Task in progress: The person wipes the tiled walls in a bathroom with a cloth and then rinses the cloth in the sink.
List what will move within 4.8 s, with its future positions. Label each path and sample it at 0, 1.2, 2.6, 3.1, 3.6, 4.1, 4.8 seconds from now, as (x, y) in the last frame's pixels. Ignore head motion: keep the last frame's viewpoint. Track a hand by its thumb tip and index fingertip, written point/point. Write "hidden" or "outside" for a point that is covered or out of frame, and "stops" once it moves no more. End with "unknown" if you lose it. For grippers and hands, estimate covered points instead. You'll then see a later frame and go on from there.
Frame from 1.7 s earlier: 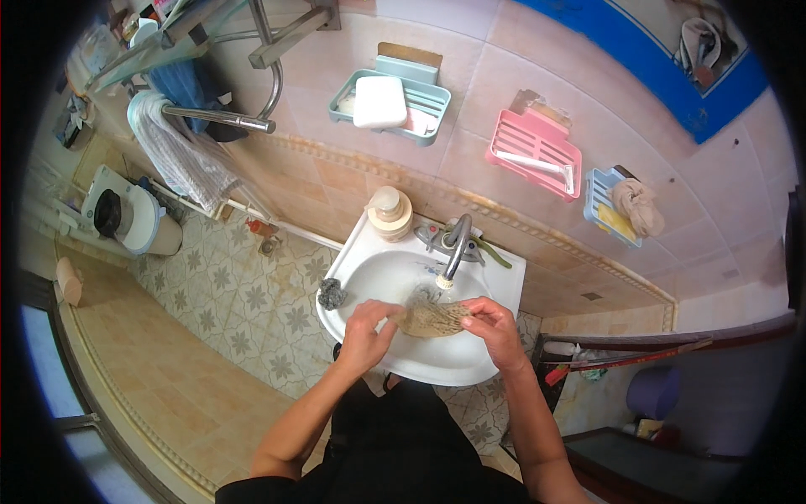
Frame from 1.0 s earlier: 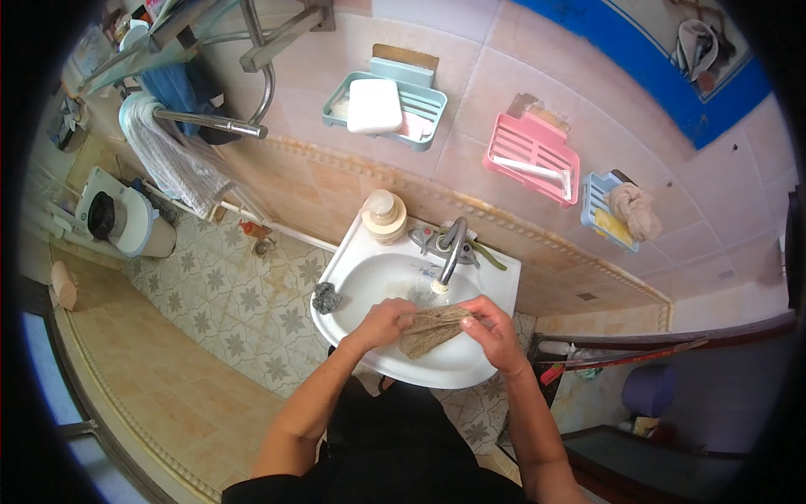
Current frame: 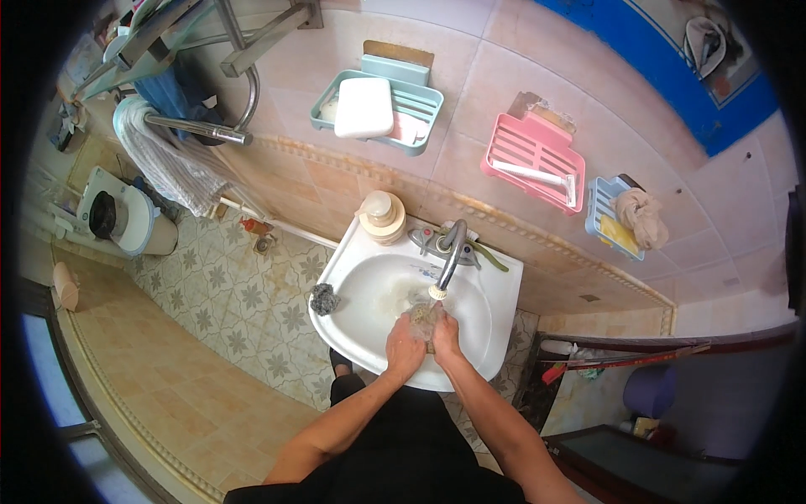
tan patterned cloth: (423, 321) (427, 325) (422, 311) (426, 310) (420, 312) (407, 318) (440, 313)
left hand: (429, 327)/(414, 316) (401, 337)/(408, 324) (398, 327)/(400, 317) (387, 315)/(391, 307) (387, 322)/(386, 318) (377, 340)/(387, 329) (394, 301)/(402, 284)
right hand: (440, 301)/(423, 308) (448, 332)/(449, 325) (442, 331)/(439, 317) (464, 315)/(460, 307) (455, 327)/(455, 322) (444, 334)/(446, 332) (495, 308)/(494, 299)

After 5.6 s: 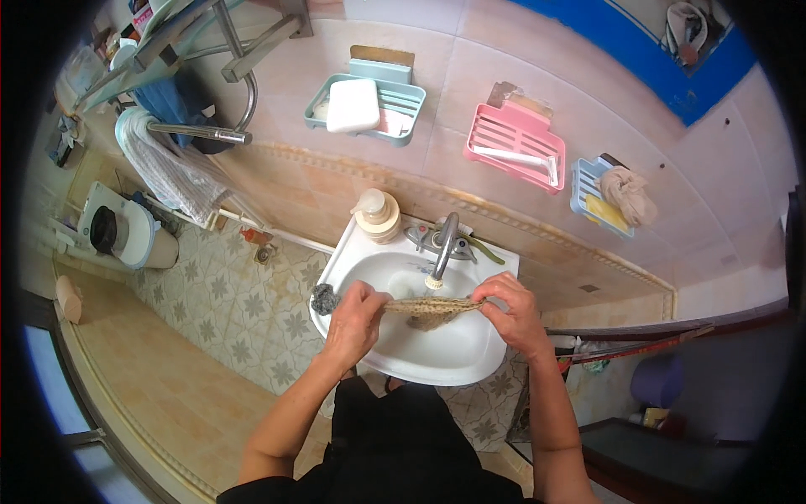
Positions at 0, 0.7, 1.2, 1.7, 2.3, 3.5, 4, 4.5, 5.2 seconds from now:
tan patterned cloth: (429, 309) (399, 308) (436, 296) (404, 316) (415, 315) (403, 314) (416, 313) (418, 330) (433, 332)
left hand: (377, 313)/(387, 303) (381, 350)/(380, 325) (388, 306)/(393, 293) (381, 335)/(385, 329) (385, 343)/(385, 325) (401, 316)/(403, 294) (414, 333)/(413, 307) (402, 318)/(417, 302) (435, 348)/(431, 316)
right hand: (480, 308)/(475, 300) (414, 338)/(409, 333) (498, 294)/(493, 286) (438, 329)/(433, 324) (440, 335)/(437, 331) (455, 274)/(452, 268) (430, 302)/(410, 305) (404, 339)/(399, 318) (439, 301)/(416, 312)

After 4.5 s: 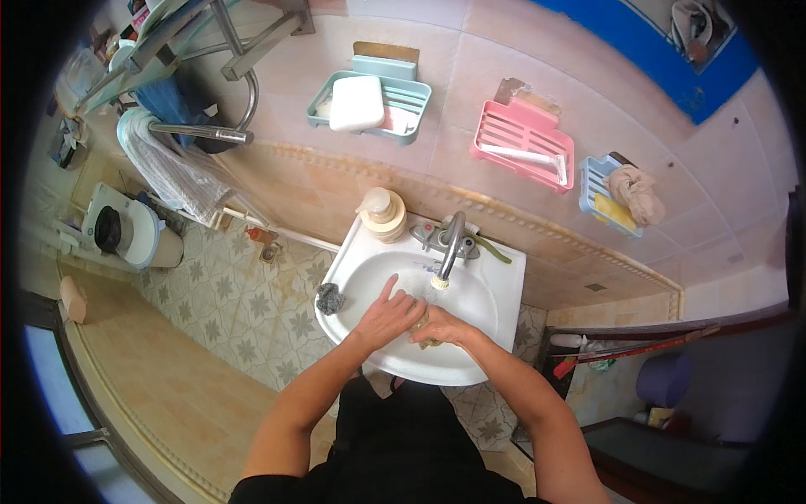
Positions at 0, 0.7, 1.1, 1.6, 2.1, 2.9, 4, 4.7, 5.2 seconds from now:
tan patterned cloth: (423, 330) (439, 331) (429, 326) (416, 320) (375, 326) (237, 331) (228, 353) stops
left hand: (407, 318)/(422, 301) (441, 347)/(437, 316) (430, 311)/(412, 312) (415, 301)/(406, 304) (350, 329)/(353, 307) (220, 370)/(208, 361) (165, 353)/(171, 336) (181, 364)/(178, 357) (185, 363)/(186, 353)
right hand: (410, 338)/(404, 318) (445, 301)/(422, 312) (411, 309)/(409, 315) (417, 304)/(419, 311) (419, 307)/(413, 314) (239, 309)/(236, 303) (255, 300)/(252, 323) (255, 295)/(252, 286) (261, 302)/(249, 278)

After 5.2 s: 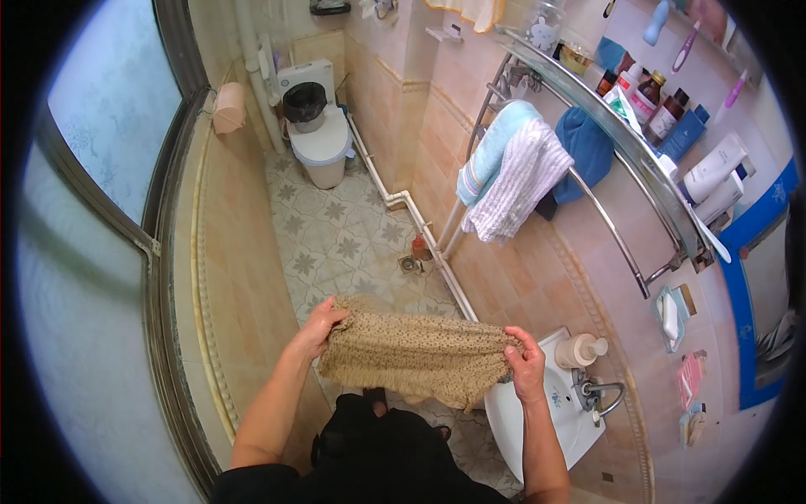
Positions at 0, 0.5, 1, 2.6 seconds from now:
tan patterned cloth: (418, 354) (419, 337) (421, 318) (395, 324)
left hand: (348, 310)/(352, 302) (340, 317)/(342, 309) (325, 288)/(327, 283) (375, 313)/(378, 317)
right hand: (506, 349)/(509, 325) (503, 340)/(505, 329) (538, 320)/(536, 316) (506, 376)/(512, 363)

